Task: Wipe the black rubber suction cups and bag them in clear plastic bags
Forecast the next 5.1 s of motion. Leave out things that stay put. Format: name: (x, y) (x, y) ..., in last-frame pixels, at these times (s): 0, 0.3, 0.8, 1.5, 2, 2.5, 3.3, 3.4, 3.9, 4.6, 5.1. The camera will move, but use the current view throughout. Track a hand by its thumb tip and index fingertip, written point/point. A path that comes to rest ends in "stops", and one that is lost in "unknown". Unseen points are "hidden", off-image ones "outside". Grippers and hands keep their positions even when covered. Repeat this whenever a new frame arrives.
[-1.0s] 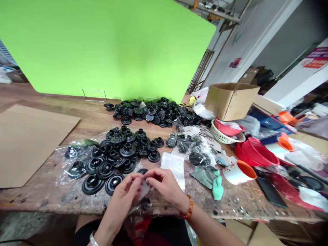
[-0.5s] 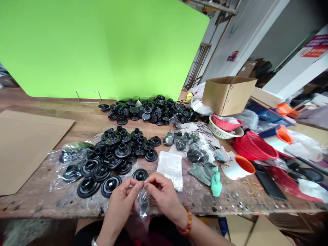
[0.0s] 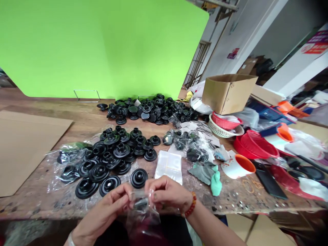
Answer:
black rubber suction cup: (139, 178) (136, 177) (137, 170) (142, 199) (171, 137) hidden hidden hidden hidden hidden hidden
black rubber suction cup: (150, 155) (150, 155) (150, 155) (150, 155) (150, 155) (150, 155) (150, 155) (150, 155) (150, 155) (150, 155) (146, 163)
clear plastic bag: (142, 215) (130, 209) (137, 203) (144, 213) (174, 136) hidden hidden hidden hidden hidden hidden
clear plastic bag: hidden hidden hidden hidden hidden hidden (152, 183) (150, 183) (130, 208) (146, 212) (140, 197)
left hand: (131, 194)/(130, 201) (126, 191)/(126, 192) (136, 188)/(139, 191) (138, 184)/(136, 186) (133, 179)/(133, 178) (143, 181)/(142, 183) (152, 181)/(156, 177) (153, 179)/(155, 177) (134, 178)/(126, 193) (126, 178)/(128, 189) (136, 183)/(139, 183)
right hand: (148, 195)/(149, 201) (144, 179)/(133, 177) (140, 169)/(143, 166) (145, 182)/(147, 183) (186, 131)/(187, 134) (165, 165)/(165, 166) (148, 203)/(142, 204) (149, 204)/(144, 204) (163, 197)/(159, 174) (148, 168)/(155, 185) (149, 160)/(144, 159)

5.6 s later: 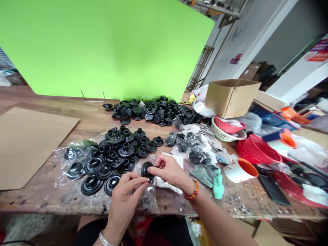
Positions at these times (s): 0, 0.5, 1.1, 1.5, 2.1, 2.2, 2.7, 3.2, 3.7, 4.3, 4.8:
black rubber suction cup: (148, 170) (146, 178) (145, 181) (147, 184) (152, 203) (149, 202) (165, 160) (178, 125) hidden hidden hidden
black rubber suction cup: (152, 147) (152, 147) (152, 147) (152, 147) (152, 147) (152, 147) (152, 147) (152, 147) (148, 159) (139, 175) (139, 175)
clear plastic bag: (146, 196) (152, 199) (149, 203) (152, 200) (150, 208) (147, 205) (165, 161) (178, 126) hidden hidden hidden
left hand: (146, 183)/(149, 182) (144, 177)/(142, 175) (142, 176)/(140, 177) (144, 180)/(143, 183) (147, 180)/(144, 181) (146, 180)/(144, 182) (145, 177)/(142, 170) (152, 188)/(155, 189) (145, 187)/(146, 182) (149, 189)/(152, 181) (160, 195)/(164, 185)
right hand: (148, 171)/(157, 170) (151, 178)/(152, 180) (152, 176)/(148, 178) (155, 173)/(153, 179) (155, 179)/(152, 183) (156, 179)/(153, 184) (170, 151)/(168, 155) (178, 130)/(175, 127) (152, 159)/(144, 156) (167, 173)/(164, 175) (166, 196)/(158, 199)

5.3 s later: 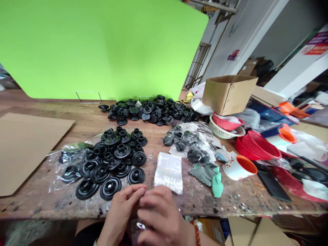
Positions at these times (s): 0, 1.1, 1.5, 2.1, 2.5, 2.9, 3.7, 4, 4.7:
black rubber suction cup: (136, 176) (136, 176) (136, 176) (139, 164) (142, 187) (142, 187) (139, 211) (152, 154) (158, 129)
clear plastic bag: (138, 224) (135, 217) (144, 214) (131, 213) (145, 206) (149, 204) (138, 211) (153, 152) (158, 129)
left hand: (147, 189)/(147, 188) (135, 185)/(132, 204) (128, 192)/(127, 206) (135, 195)/(140, 198) (142, 189)/(144, 191) (138, 183)/(138, 184) (137, 189)/(133, 192) (140, 187)/(136, 179) (145, 189)/(147, 188)
right hand: (137, 234)/(134, 217) (134, 191)/(142, 196) (146, 174)/(152, 197) (139, 164)/(143, 165) (142, 178)/(149, 182) (148, 189)/(149, 192) (148, 200)/(143, 205) (158, 143)/(159, 146) (163, 175)/(162, 175)

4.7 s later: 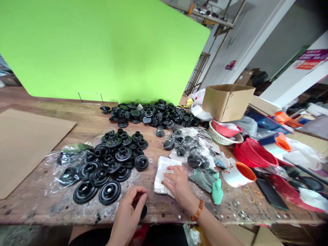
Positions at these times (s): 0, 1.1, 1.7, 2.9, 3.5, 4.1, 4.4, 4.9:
black rubber suction cup: (141, 163) (138, 171) (139, 192) (146, 178) (147, 194) (148, 193) (146, 191) (145, 194)
clear plastic bag: hidden (130, 216) (139, 221) (140, 212) (143, 226) (139, 223) (142, 223) (145, 216)
left hand: (146, 194)/(148, 193) (127, 185)/(126, 201) (134, 187)/(133, 198) (146, 199)/(151, 199) (146, 187)/(148, 188) (144, 190)/(144, 191) (145, 191)/(143, 193) (141, 187)/(142, 192)
right hand: (164, 180)/(163, 180) (141, 172)/(135, 167) (143, 194)/(148, 195) (148, 179)/(153, 177) (150, 182)/(148, 187) (153, 195)/(143, 190) (151, 195)/(147, 193) (151, 186)/(150, 189)

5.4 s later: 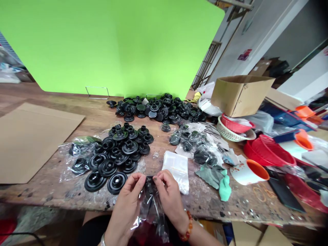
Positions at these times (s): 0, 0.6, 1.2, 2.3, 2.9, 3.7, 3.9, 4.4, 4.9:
black rubber suction cup: (150, 185) (151, 185) (150, 202) hidden hidden hidden hidden hidden hidden
black rubber suction cup: (144, 148) (144, 148) (144, 148) (144, 148) (144, 148) (147, 179) (148, 177) stops
clear plastic bag: (150, 212) (154, 207) (149, 204) hidden hidden hidden hidden hidden hidden
clear plastic bag: hidden hidden hidden hidden (145, 208) (143, 203) (148, 207) (159, 206) (157, 217)
left hand: (146, 177)/(144, 178) (143, 182)/(143, 190) (149, 186)/(149, 188) (163, 192)/(168, 186) (153, 179)/(155, 178) (141, 177)/(141, 182) (146, 178)/(146, 180) (152, 182)/(153, 187) (141, 189)/(139, 201)
right hand: (156, 177)/(156, 185) (157, 179)/(164, 189) (151, 183)/(159, 191) (172, 170)/(170, 175) (143, 212)/(143, 216) (147, 166)/(142, 174) (143, 189)/(146, 188) (152, 189)/(150, 184) (158, 173)/(164, 197)

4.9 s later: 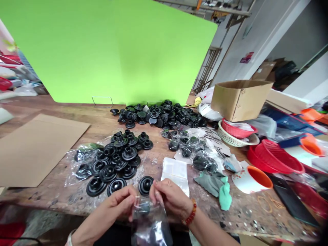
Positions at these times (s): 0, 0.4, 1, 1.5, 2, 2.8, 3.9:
black rubber suction cup: (147, 185) (146, 176) (143, 185) (141, 192) (139, 191) (141, 190) (140, 213)
clear plastic bag: (150, 222) (139, 208) (141, 209) (136, 211) (142, 207) (145, 209) (137, 213)
left hand: (136, 194)/(134, 206) (135, 193)/(135, 198) (139, 179)/(140, 182) (138, 181)/(137, 185) (135, 180)/(133, 180) (137, 182)/(136, 188) (134, 192)/(131, 200)
right hand: (153, 179)/(159, 203) (149, 178)/(144, 172) (145, 174)/(146, 186) (147, 180)/(148, 183) (144, 192)/(147, 196) (146, 182)/(150, 188) (149, 200)/(145, 203)

